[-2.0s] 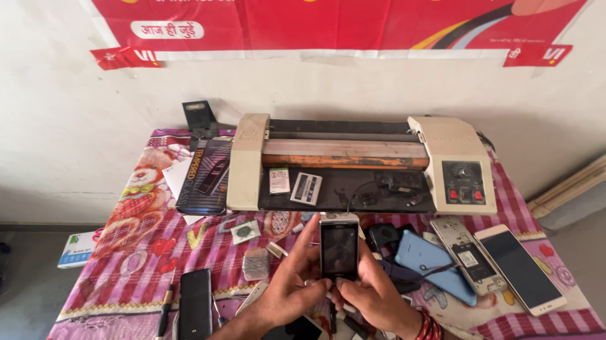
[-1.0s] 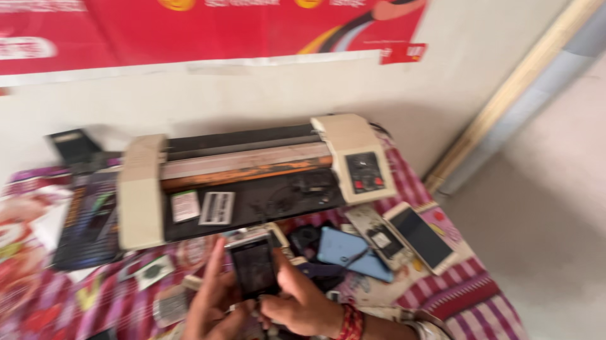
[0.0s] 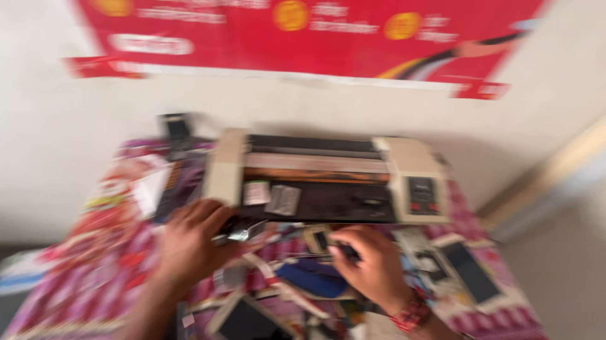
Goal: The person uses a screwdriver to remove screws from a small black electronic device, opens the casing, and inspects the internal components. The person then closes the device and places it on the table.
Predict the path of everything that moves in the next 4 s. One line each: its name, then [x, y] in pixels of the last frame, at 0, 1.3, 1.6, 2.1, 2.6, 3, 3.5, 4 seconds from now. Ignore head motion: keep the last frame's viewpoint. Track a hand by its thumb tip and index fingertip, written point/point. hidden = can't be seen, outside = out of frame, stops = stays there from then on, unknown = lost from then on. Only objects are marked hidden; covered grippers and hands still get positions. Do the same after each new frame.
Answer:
small black and silver phone: [239, 229] [251, 234] [226, 215] [205, 221] [208, 223] [249, 243] [262, 254] [266, 259]
white phone back cover: [386, 330] [386, 330] [386, 330] [403, 325] [409, 316] [409, 316] [409, 316] hidden
black-handled screwdriver with white cap: hidden [332, 335] [332, 335] [332, 335] [331, 336] [359, 281] [300, 302] [303, 304]
left hand: [237, 244]/[235, 212] [243, 250]/[247, 209] [225, 238]/[229, 178] [216, 231]/[202, 183] [216, 224]/[209, 184] [243, 218]/[265, 231] [254, 233]/[257, 222] [262, 231]/[262, 228]
right hand: [335, 249]/[337, 238] [399, 281]/[397, 265] [417, 324]/[407, 299] outside/[429, 309] outside/[352, 334] [361, 289]/[359, 279] [312, 305]/[312, 292] [314, 309]/[313, 303]

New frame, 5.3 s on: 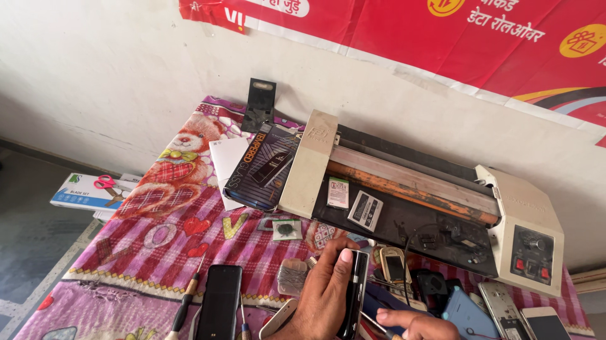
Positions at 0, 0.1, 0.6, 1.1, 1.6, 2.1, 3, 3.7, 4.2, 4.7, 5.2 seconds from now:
small black and silver phone: [355, 295] [354, 294] [354, 294] [352, 293] [353, 293] [360, 293] [360, 305] [355, 299] [350, 301] [329, 287] [290, 250]
black-handled screwdriver with white cap: [386, 331] [387, 332] [399, 329] [400, 330] [409, 326] [450, 324] [393, 318] [390, 313] [406, 317] [484, 328] [381, 323]
left hand: [345, 249]/[358, 251] [345, 249]/[357, 251] [343, 249]/[357, 251] [343, 249]/[356, 251] [343, 249]/[355, 250] [356, 272]/[355, 243] [360, 260]/[363, 288] [352, 256]/[357, 275] [346, 254]/[346, 264] [327, 228]/[342, 251] [280, 183]/[310, 206]
right hand: [405, 330]/outside [402, 328]/[409, 337] [419, 325]/[414, 326] [421, 333]/[417, 323] [440, 318]/[397, 308] [445, 325]/[434, 299] [408, 327]/[398, 306] [416, 331]/[410, 296] [435, 329]/[428, 305] [520, 314]/[500, 299] [370, 327]/[381, 308]

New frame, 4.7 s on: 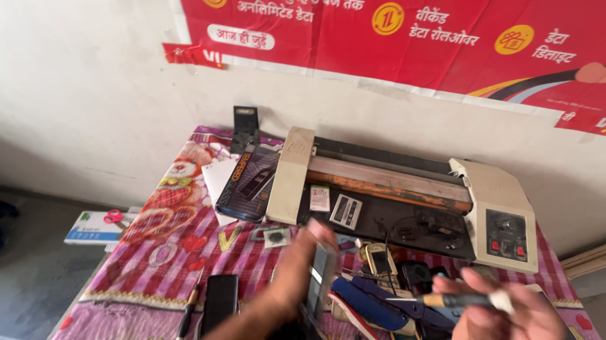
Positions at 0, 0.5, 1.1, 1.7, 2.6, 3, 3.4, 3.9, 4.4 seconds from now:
small black and silver phone: [319, 283] [276, 251] [290, 260] [313, 274] [341, 299] [340, 295] [346, 283] [338, 269] [342, 281]
black-handled screwdriver with white cap: [454, 300] [367, 308] [370, 308] [383, 298] [411, 302] [407, 299] [414, 278] [401, 294] [384, 298]
left hand: [311, 230]/[329, 250] [262, 194]/[290, 211] [278, 199]/[302, 219] [307, 218]/[323, 237] [336, 249]/[331, 237] [331, 251]/[330, 250] [353, 276]/[351, 246] [349, 279]/[348, 247] [348, 294]/[354, 258]
right hand: [492, 286]/[475, 275] [361, 316]/[368, 298] [364, 315]/[375, 300] [390, 306]/[405, 287] [461, 334]/[461, 313] [452, 332]/[445, 310] [429, 294]/[450, 281] [439, 305]/[415, 286] [418, 310]/[398, 284]

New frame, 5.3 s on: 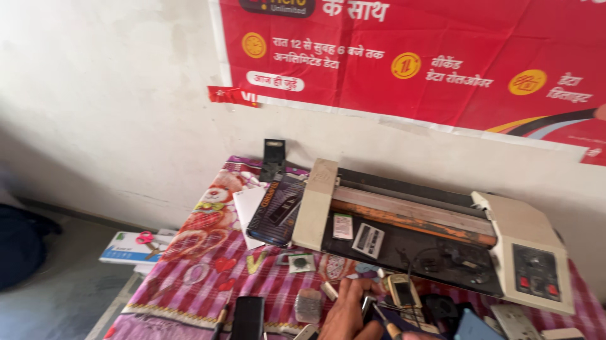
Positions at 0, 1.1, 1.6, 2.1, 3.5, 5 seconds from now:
black-handled screwdriver with white cap: [395, 331] [404, 322] [399, 336] [401, 337] outside [406, 332]
right hand: outside/[409, 313] [419, 337]/[407, 319] outside/[410, 337] outside outside/[424, 337] outside/[410, 328]

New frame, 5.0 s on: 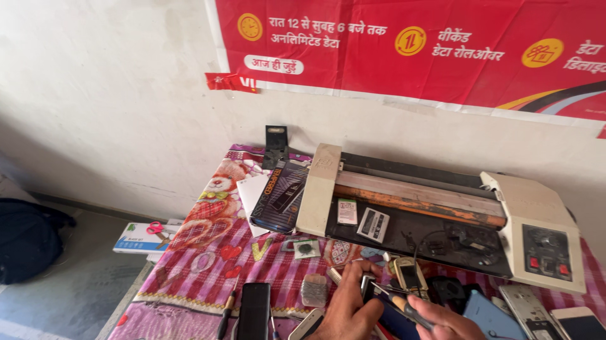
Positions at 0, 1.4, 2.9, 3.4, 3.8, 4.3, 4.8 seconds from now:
small black and silver phone: [366, 293] [357, 301] [357, 296] [359, 296] [358, 295] [357, 295] [351, 290]
black-handled screwdriver with white cap: [413, 313] [387, 339] [391, 336] [399, 334] [399, 329] [399, 322] [399, 314]
left hand: [373, 303]/[375, 274] [359, 266]/[359, 262] [355, 260]/[351, 257] [357, 259]/[351, 256] [355, 258]/[349, 256] [350, 258]/[347, 257] [334, 256]/[337, 253]
right hand: [420, 331]/[417, 308] outside/[411, 332] [416, 332]/[399, 324] outside/[398, 323] [391, 318]/[389, 326] [395, 326]/[387, 309] [377, 321]/[382, 302]

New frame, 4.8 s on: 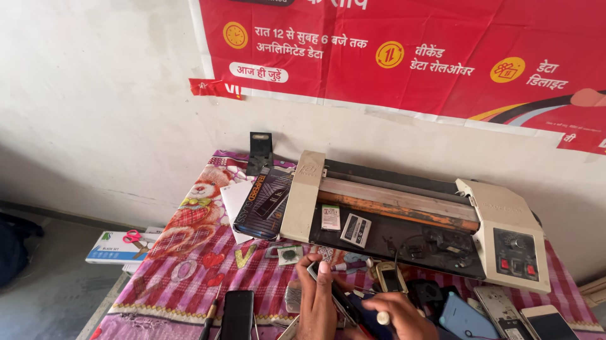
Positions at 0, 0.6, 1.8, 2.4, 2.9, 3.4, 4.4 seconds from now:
small black and silver phone: [336, 297] [351, 290] [353, 283] [359, 296] stops
black-handled screwdriver with white cap: [383, 319] [393, 316] [399, 299] [408, 302] [408, 308] [387, 303] [404, 297]
left hand: [320, 262]/[323, 259] [360, 307]/[352, 285] [349, 300]/[352, 276] [347, 308]/[358, 283] [362, 306]/[362, 284] stops
right hand: [361, 326]/[366, 308] [375, 310]/[373, 286] [378, 300]/[377, 275] [408, 305]/[415, 283] [411, 316]/[422, 301] [386, 315]/[396, 297] [403, 302]/[416, 288]

